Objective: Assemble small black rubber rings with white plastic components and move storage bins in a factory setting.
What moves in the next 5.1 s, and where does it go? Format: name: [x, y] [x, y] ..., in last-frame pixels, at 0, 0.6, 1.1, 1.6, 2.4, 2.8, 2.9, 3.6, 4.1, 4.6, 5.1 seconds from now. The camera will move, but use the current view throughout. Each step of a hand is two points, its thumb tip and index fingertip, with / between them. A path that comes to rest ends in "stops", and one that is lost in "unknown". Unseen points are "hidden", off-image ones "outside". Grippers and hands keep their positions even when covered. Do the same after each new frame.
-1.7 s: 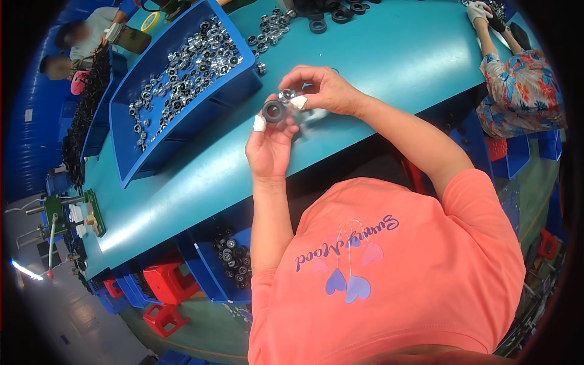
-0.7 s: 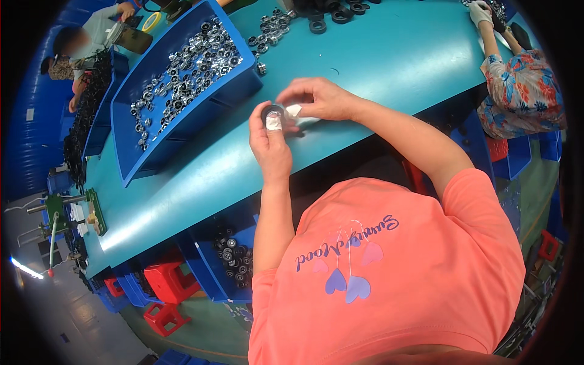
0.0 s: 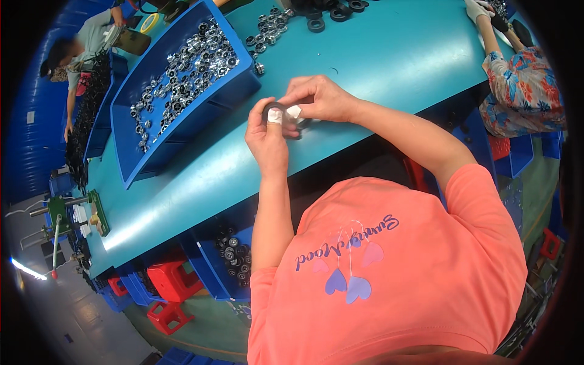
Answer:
black rubber ring: [274, 112] [276, 106] [284, 105] [277, 112] hidden hidden hidden hidden hidden hidden hidden
chrome wheel hub: [275, 113] [276, 107] [285, 105] [276, 111] hidden hidden hidden hidden hidden hidden hidden
black rubber ring: hidden hidden hidden hidden [291, 73] [273, 119] [273, 119] [275, 122] [266, 123] stops
chrome wheel hub: [259, 68] [259, 68] [259, 68] [259, 68] [259, 68] [259, 68] [259, 68] [273, 70] [286, 92] [284, 103] [283, 113]
left hand: [276, 109]/[273, 99] [292, 112]/[272, 90] [296, 113]/[280, 91] [289, 122]/[269, 104] [267, 133]/[269, 110] [258, 125]/[268, 102] [260, 127]/[268, 102] [260, 131]/[266, 107] [245, 127]/[263, 119] [249, 127]/[263, 119] [252, 130]/[263, 117]
right hand: [293, 116]/[280, 108] [288, 107]/[279, 102] [290, 104]/[285, 102] [289, 94]/[281, 96] [305, 86]/[294, 63] [276, 76]/[267, 60] [270, 73]/[263, 58] [276, 80]/[272, 65] [290, 97]/[280, 88] [292, 112]/[279, 96] [290, 124]/[277, 108]

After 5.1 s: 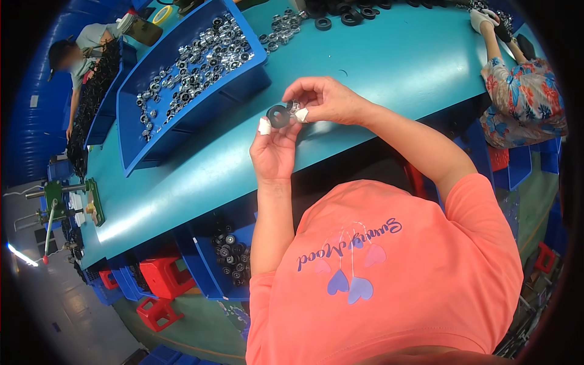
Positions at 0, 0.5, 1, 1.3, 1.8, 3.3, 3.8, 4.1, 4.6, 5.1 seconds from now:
chrome wheel hub: [295, 107] [294, 103] [296, 103] [290, 107] [284, 114] [278, 124] [269, 122] [271, 124] [274, 118] [282, 118]
left hand: [260, 124]/[272, 112] [264, 123]/[272, 111] [263, 126]/[269, 114] [269, 125]/[272, 111] [271, 122]/[274, 106] [279, 121]/[276, 111] [271, 117]/[269, 108] [270, 121]/[268, 107] [290, 124]/[269, 101] [293, 125]/[275, 105]
right hand: [299, 120]/[287, 104] [300, 115]/[291, 99] [299, 118]/[289, 99] [294, 121]/[284, 104] [289, 123]/[281, 109] [292, 117]/[285, 117] [286, 125]/[278, 120] [285, 126]/[277, 119] [286, 117]/[279, 114] [284, 119]/[281, 115]

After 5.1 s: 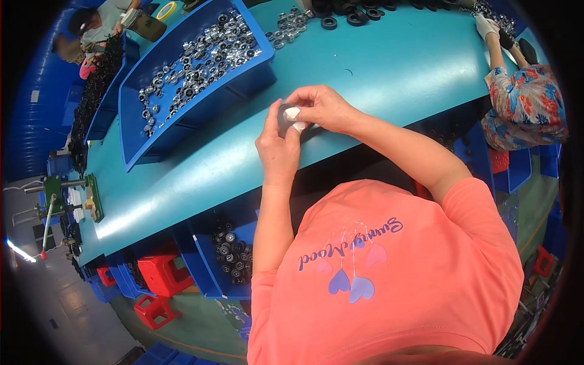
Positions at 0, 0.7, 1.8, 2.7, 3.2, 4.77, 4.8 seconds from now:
black rubber ring: [287, 114] [271, 135] hidden hidden hidden hidden hidden
chrome wheel hub: [288, 114] [272, 133] hidden hidden hidden hidden hidden
black rubber ring: [328, 23] [328, 23] [287, 89] [293, 94] [299, 98] [290, 96] [287, 94]
chrome wheel hub: hidden hidden hidden [312, 46] [315, 70] [308, 88] [309, 88]
left hand: [298, 122]/[281, 102] [286, 143]/[266, 127] [267, 93]/[283, 78] [300, 101]/[283, 85] [311, 105]/[292, 89] [295, 99]/[282, 91] [293, 99]/[282, 92]
right hand: [289, 116]/[286, 112] [289, 102]/[287, 108] [301, 79]/[283, 51] [311, 51]/[303, 41] [317, 79]/[309, 65] [312, 89]/[299, 87] [312, 90]/[298, 88]

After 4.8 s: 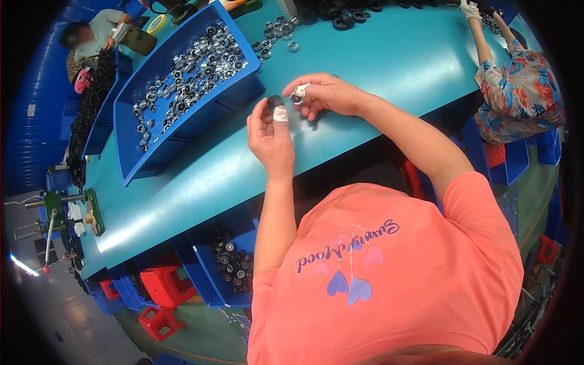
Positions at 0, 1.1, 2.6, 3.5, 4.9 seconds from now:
black rubber ring: [276, 105] [271, 109] [271, 115] [275, 115] [285, 113]
chrome wheel hub: [297, 98] [293, 102] [272, 116] [275, 117] [286, 113]
left hand: [281, 109]/[270, 102] [266, 115]/[271, 111] [270, 115]/[268, 105] [274, 113]/[274, 99] [294, 120]/[279, 98]
right hand: [300, 99]/[286, 97] [285, 117]/[283, 110] [285, 122]/[271, 108] [287, 120]/[276, 108] [288, 111]/[281, 107]

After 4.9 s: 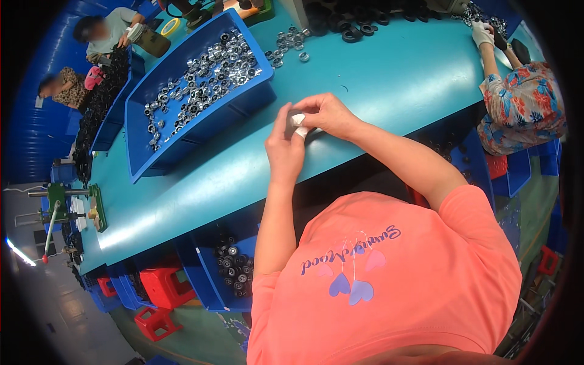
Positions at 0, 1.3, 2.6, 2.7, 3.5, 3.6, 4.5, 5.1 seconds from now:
chrome wheel hub: [304, 57] [304, 57] [304, 57] [304, 57] [315, 94] [316, 100] stops
left hand: [303, 127]/[289, 106] [307, 130]/[292, 113] [288, 122]/[291, 106] [282, 127]/[287, 109] [291, 129]/[285, 114] [304, 130]/[287, 120] [309, 136]/[301, 131] [295, 130]/[293, 126]
right hand: [297, 119]/[291, 114] [301, 111]/[294, 114] [313, 109]/[305, 100] [309, 75]/[303, 65] [313, 99]/[310, 92] [315, 103]/[311, 98] [316, 105]/[310, 98] [318, 111]/[309, 101]

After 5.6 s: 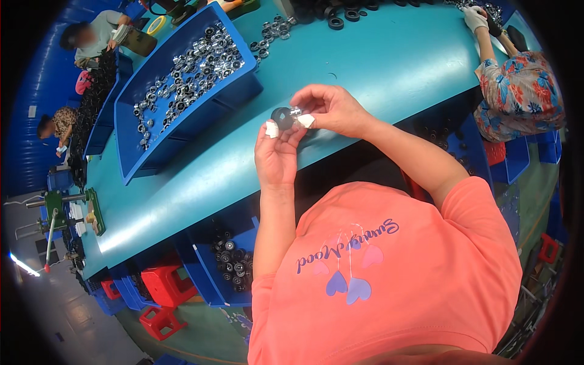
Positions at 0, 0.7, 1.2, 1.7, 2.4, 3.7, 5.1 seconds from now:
black rubber ring: [282, 118] [303, 160] [319, 215] [321, 227] [322, 211] [357, 198] [347, 204]
chrome wheel hub: [296, 113] [308, 168] [320, 224] [322, 235] [322, 215] [359, 200] [348, 206]
left hand: [269, 125]/[278, 116] [304, 165]/[304, 147] [319, 215]/[317, 200] [322, 224]/[319, 211] [329, 216]/[315, 197] [359, 207]/[354, 190] [354, 216]/[349, 194]
right hand: [302, 123]/[293, 108] [318, 167]/[311, 161] [332, 224]/[322, 213] [335, 231]/[323, 224] [331, 210]/[322, 206] [364, 198]/[359, 192] [354, 195]/[348, 194]

